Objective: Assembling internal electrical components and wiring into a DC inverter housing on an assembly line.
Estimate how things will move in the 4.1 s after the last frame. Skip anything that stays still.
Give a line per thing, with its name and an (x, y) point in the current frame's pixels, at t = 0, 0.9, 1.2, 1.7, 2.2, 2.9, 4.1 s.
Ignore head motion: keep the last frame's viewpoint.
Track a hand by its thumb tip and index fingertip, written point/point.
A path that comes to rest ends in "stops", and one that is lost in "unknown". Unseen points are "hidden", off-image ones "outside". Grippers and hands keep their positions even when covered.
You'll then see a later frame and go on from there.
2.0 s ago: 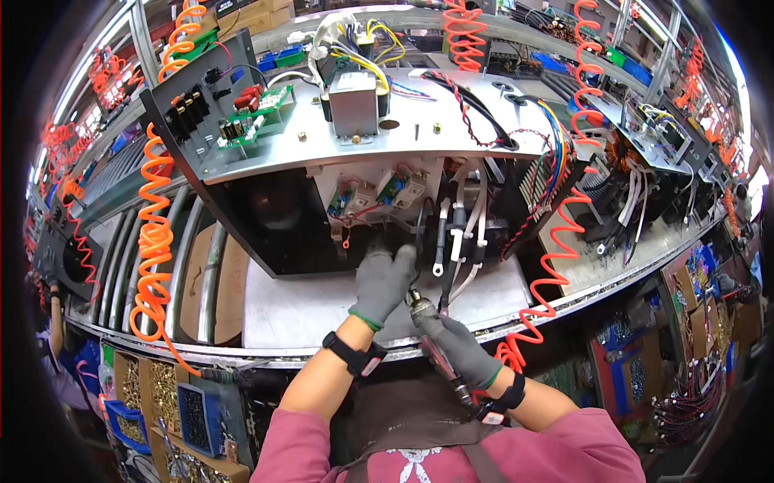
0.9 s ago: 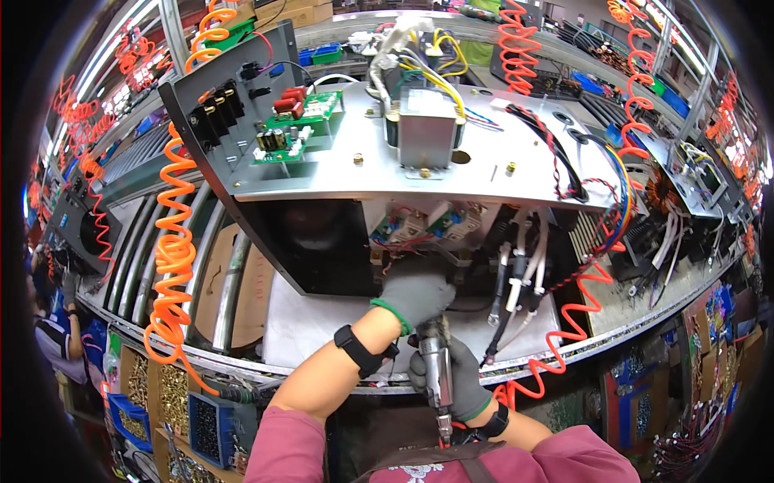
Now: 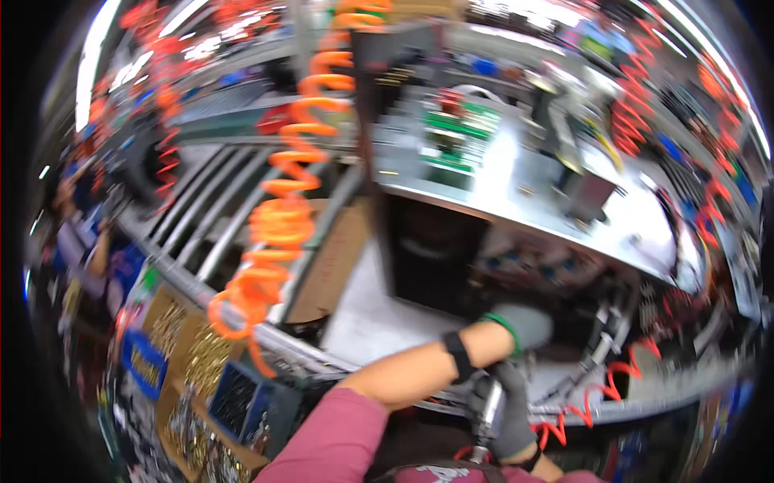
silver pneumatic screwdriver: (489, 411) (480, 405) (479, 407) (467, 396) (505, 413) (505, 428) (517, 402)
small steel wrench: hidden (517, 370) (513, 368) (482, 373) (448, 376) (447, 374) (498, 352)
left hand: (538, 332)/(534, 331) (535, 321)/(528, 316) (536, 318)/(524, 310) (489, 306)/(484, 304) (464, 330)/(455, 335) (475, 329)/(474, 336) (530, 300)/(533, 306)
right hand: (506, 371)/(493, 377) (484, 372)/(467, 373) (485, 366)/(469, 371) (478, 363)/(467, 359) (493, 412)/(489, 401) (493, 422)/(490, 414) (516, 380)/(507, 381)

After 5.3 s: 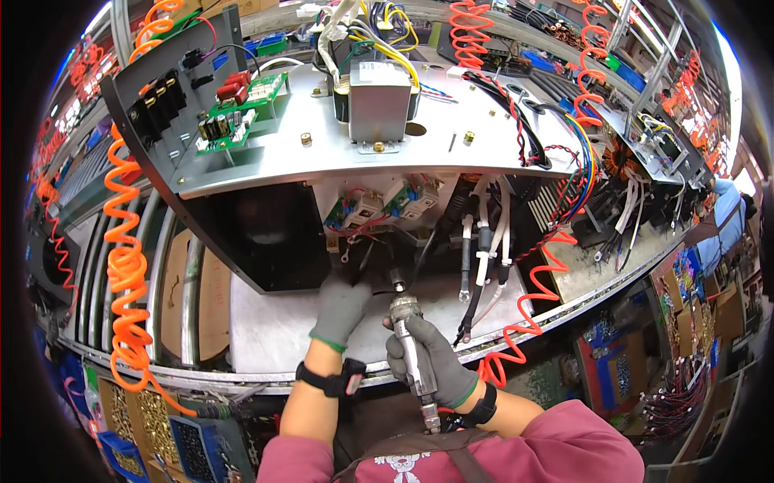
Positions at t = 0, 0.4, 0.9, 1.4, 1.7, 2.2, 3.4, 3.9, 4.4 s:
silver pneumatic screwdriver: (414, 354) (404, 354) (400, 356) (425, 342) (385, 377) (526, 383) (590, 273) stops
black pneumatic ratchet wrench with orange hose: (221, 411) (221, 411) (221, 411) (221, 411) hidden hidden (241, 386) (418, 432) (482, 366)
small steel wrench: (364, 263) (356, 276) (337, 279) hidden hidden hidden hidden hidden hidden
left hand: (370, 274)/(371, 257) (356, 286)/(356, 285) (343, 297)/(341, 286) (194, 444)/(178, 427) outside/(152, 476) (306, 440)/(301, 443) (304, 400)/(285, 395) (463, 435)/(456, 408) (520, 358)/(513, 337)
right hand: (411, 317)/(386, 324) (393, 325)/(378, 327) (389, 322)/(377, 325) (419, 296)/(398, 310) (380, 341)/(368, 360) (521, 397)/(516, 372) (541, 343)/(534, 327) (449, 478)/(435, 459) (505, 397)/(511, 378)

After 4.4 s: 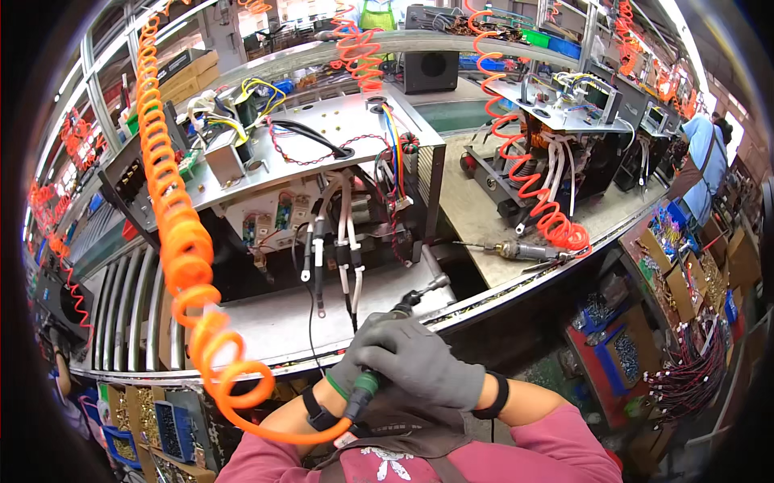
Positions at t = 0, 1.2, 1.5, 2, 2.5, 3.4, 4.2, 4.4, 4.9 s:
black pneumatic ratchet wrench with orange hose: (380, 350) (386, 314) (388, 309) (379, 299) (389, 315) (389, 314) (390, 312) (394, 312) (376, 322)
left hand: (399, 337)/(405, 320) (385, 285)/(390, 294) (392, 278)/(389, 283) (385, 265)/(384, 277) (398, 291)/(396, 296) (397, 281)/(397, 286) (396, 277)/(401, 281) (395, 276)/(400, 280) (378, 289)/(381, 296)
right hand: (381, 374)/(368, 349) (416, 240)/(427, 210) (414, 237)/(426, 211) (411, 237)/(427, 214) (406, 238)/(429, 210) (406, 239)/(431, 211) (420, 237)/(429, 211) (415, 237)/(430, 212) (434, 234)/(448, 216)

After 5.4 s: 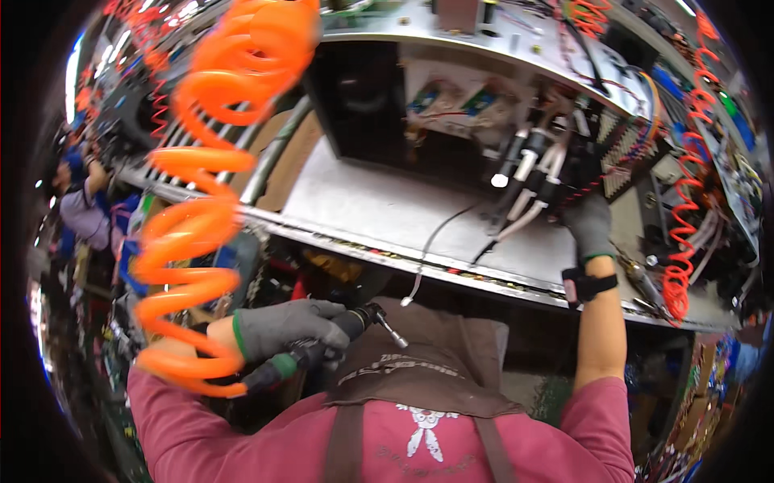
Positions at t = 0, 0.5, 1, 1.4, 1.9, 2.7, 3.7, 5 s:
black pneumatic ratchet wrench with orange hose: (321, 342) (291, 282) (291, 263) (321, 288) (318, 290) (284, 230) (300, 252) (300, 252)
silver metal pallet: (435, 211) (435, 211) (435, 211) (435, 211) (435, 211) (435, 211) (435, 211) (466, 221)
left hand: (342, 340)/(348, 340) (293, 292)/(305, 277) (310, 257)/(302, 269) (333, 296)/(352, 281) (321, 262)/(322, 276) (307, 238)/(291, 216) (468, 236)/(465, 223) (336, 98)/(315, 90)
right hand: (564, 200)/(574, 205) (566, 213)/(575, 209) (565, 248)/(570, 247) (318, 300)/(306, 267) (306, 292)/(293, 274) (263, 222)/(278, 207) (471, 223)/(473, 214) (554, 217)/(561, 209)

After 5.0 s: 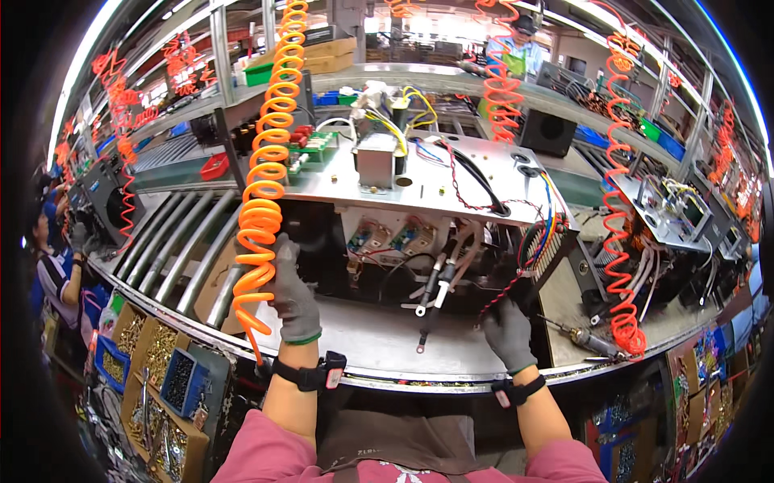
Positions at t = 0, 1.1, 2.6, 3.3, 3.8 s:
silver pneumatic screwdriver: (595, 343) hidden hidden (587, 344) (640, 445)
open inverter chassis with green board and transformer on top: (399, 217) (381, 209) (172, 208) stops
silver metal pallet: (405, 338) (359, 330) (169, 279) stops
worn beige pallet board: (623, 308) (623, 308) (623, 308) (623, 308) (604, 285)
left hand: (280, 242)/(262, 231) (147, 264)/(154, 199) (197, 231)/(212, 195) (420, 236)/(435, 222) (586, 322)/(593, 297)
right hand: (489, 312)/(496, 303) (566, 206)/(560, 191) (428, 280)/(423, 270) (569, 352)/(585, 343) (623, 454)/(646, 439)

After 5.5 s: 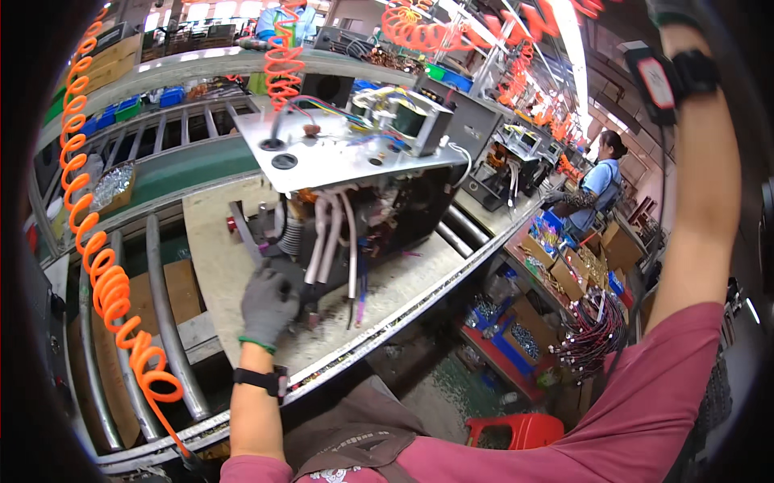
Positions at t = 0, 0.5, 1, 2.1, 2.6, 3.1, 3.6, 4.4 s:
silver pneumatic screwdriver: hidden (599, 196) (388, 302) (383, 308) stops
open inverter chassis with copper coil and white cables: (363, 181) (321, 196) (303, 197) (299, 188) (273, 206) stops
worn beige pallet board: (333, 272) (300, 291) (291, 307) (275, 306) (248, 327) stops
left hand: (296, 288)/(289, 285) (211, 308)/(198, 293) (203, 322)/(172, 293) (211, 291)/(188, 265) (218, 309)/(211, 305) outside unknown

